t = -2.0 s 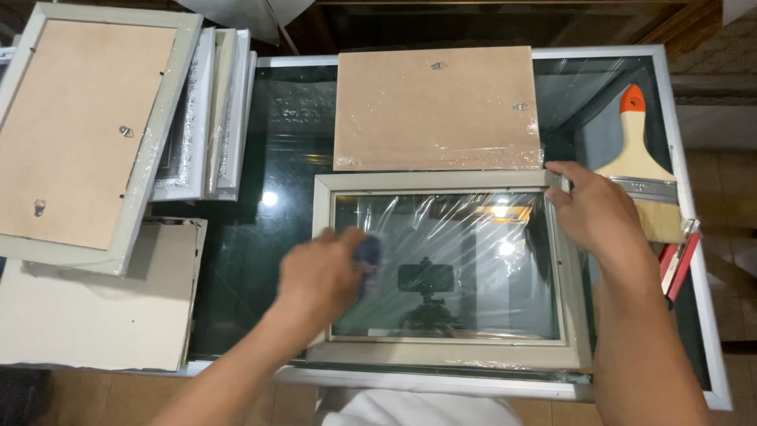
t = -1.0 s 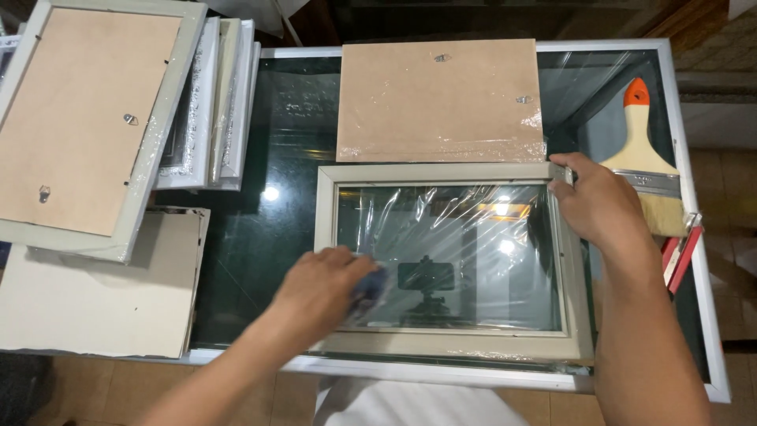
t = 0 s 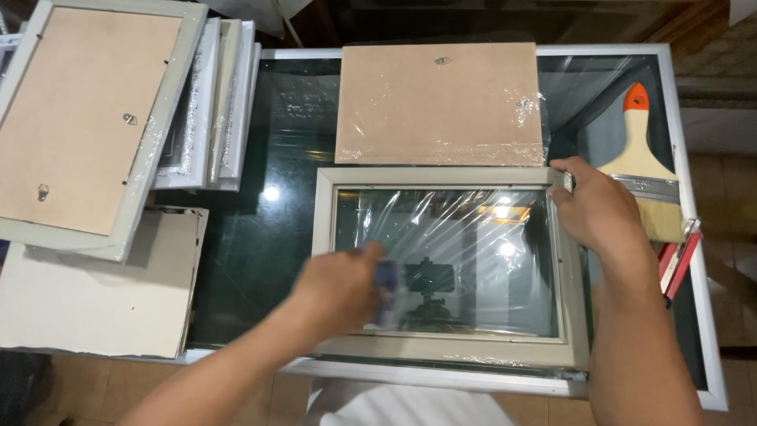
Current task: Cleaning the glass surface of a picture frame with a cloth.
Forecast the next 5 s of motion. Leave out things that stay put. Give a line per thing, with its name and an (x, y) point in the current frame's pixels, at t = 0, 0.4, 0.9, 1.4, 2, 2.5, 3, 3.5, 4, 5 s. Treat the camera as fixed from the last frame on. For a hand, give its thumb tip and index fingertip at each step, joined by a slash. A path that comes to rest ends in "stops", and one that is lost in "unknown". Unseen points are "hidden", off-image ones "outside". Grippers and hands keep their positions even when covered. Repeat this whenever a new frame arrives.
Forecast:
blue denim cloth: (386, 286) (552, 301) (370, 255) (542, 249) (433, 226) (501, 227) (400, 219) (520, 224) (413, 211) (463, 215)
left hand: (372, 289)/(368, 252) (531, 306)/(530, 285) (360, 255)/(342, 238) (520, 257)/(517, 224) (424, 234)/(407, 202) (481, 240)/(480, 200) (395, 225)/(374, 203) (500, 234)/(498, 199) (398, 220)/(386, 194) (449, 238)/(439, 198)

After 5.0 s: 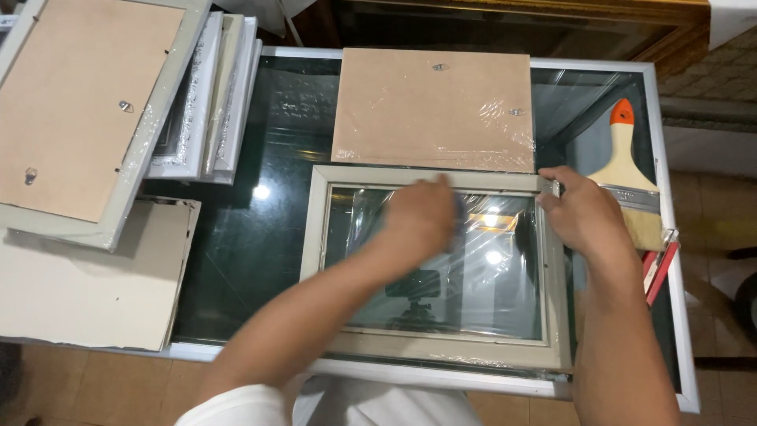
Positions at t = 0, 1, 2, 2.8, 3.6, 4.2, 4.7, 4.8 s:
blue denim cloth: (455, 215) (520, 241) (542, 264) (534, 267) (479, 276) (367, 276) (544, 291) (508, 292)
left hand: (441, 237)/(433, 197) (503, 248)/(497, 223) (523, 258)/(519, 244) (514, 266)/(505, 247) (478, 288)/(459, 251) (357, 279)/(350, 252) (520, 281)/(520, 269) (488, 298)/(486, 269)

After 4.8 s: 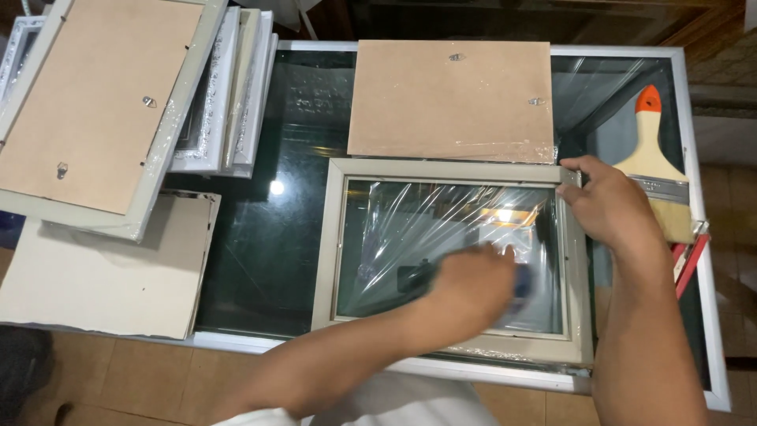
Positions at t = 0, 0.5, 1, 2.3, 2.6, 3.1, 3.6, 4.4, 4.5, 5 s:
blue denim cloth: (518, 285) (465, 261) (404, 246) (511, 216) (513, 224) (423, 204) (500, 223) (544, 232) (540, 227) (381, 217)
left hand: (498, 291)/(496, 262) (451, 278)/(446, 248) (399, 259)/(380, 230) (492, 216)/(483, 200) (493, 246)/(495, 196) (415, 211)/(397, 184) (484, 232)/(477, 190) (524, 217)/(517, 200) (515, 221)/(510, 205) (371, 222)/(355, 200)

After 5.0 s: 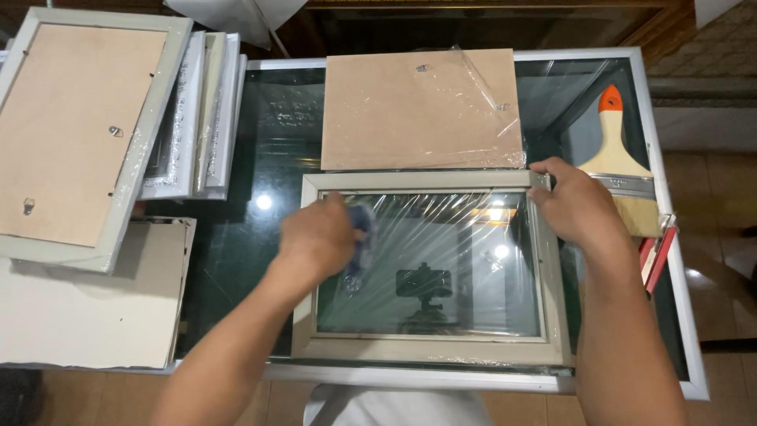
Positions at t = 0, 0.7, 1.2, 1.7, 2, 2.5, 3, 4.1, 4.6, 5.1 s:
blue denim cloth: (358, 230) (438, 228) (444, 214) (450, 232) (373, 230) (518, 238) (366, 231) (397, 301) (432, 271) (477, 261)
left hand: (348, 236)/(331, 214) (426, 237)/(420, 211) (428, 221)/(419, 199) (445, 249)/(427, 219) (361, 232)/(345, 212) (494, 235)/(491, 217) (358, 238)/(340, 214) (383, 304)/(382, 273) (419, 278)/(415, 246) (470, 278)/(457, 240)

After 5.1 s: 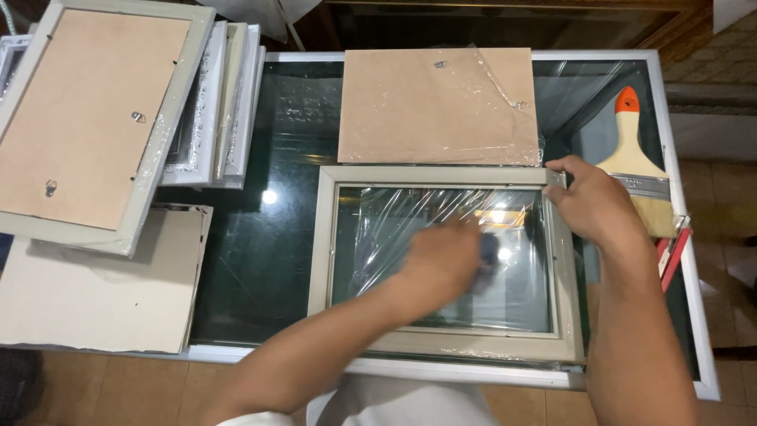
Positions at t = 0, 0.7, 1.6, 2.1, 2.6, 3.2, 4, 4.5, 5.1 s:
blue denim cloth: (485, 256) (520, 220) (513, 286) (443, 204) (462, 224) (549, 203) (484, 202) (357, 200) (357, 303)
left hand: (477, 272)/(465, 234) (498, 225)/(491, 201) (507, 292)/(486, 269) (444, 213)/(434, 189) (471, 247)/(455, 222) (368, 198)/(360, 180) (342, 169)/(335, 168) (343, 169)/(335, 175) (339, 163)/(333, 175)
right hand: (553, 191)/(552, 170) (549, 192)/(549, 171) (553, 190)/(552, 171) (441, 262)/(467, 185) (467, 225)/(493, 189) (567, 204)/(565, 162) (488, 211)/(500, 203) (364, 207)/(368, 193) (366, 321)/(366, 308)

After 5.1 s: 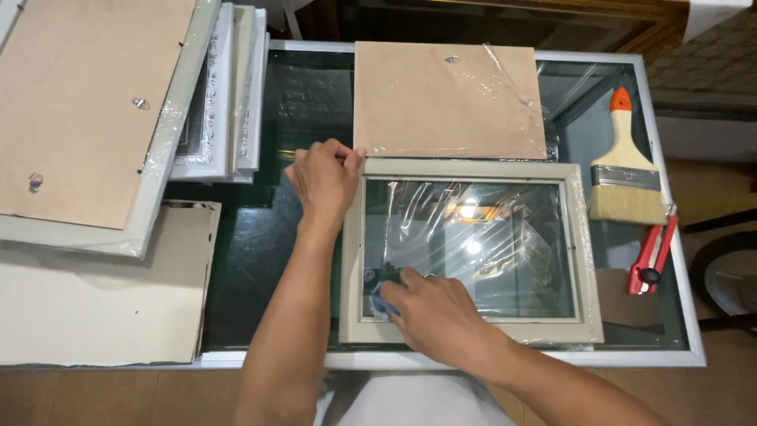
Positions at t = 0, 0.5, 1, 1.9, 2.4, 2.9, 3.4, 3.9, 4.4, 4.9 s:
blue denim cloth: (386, 293) (548, 285) (395, 273) (457, 232) (437, 231) (485, 227) (432, 243) (499, 216) (511, 209) (389, 251)
right hand: (396, 311)/(396, 298) (555, 289)/(549, 283) (403, 282)/(400, 263) (460, 237)/(461, 230) (431, 243)/(441, 231) (483, 236)/(491, 228) (425, 254)/(436, 235) (500, 222)/(509, 211) (509, 219)/(521, 209) (399, 266)/(398, 241)

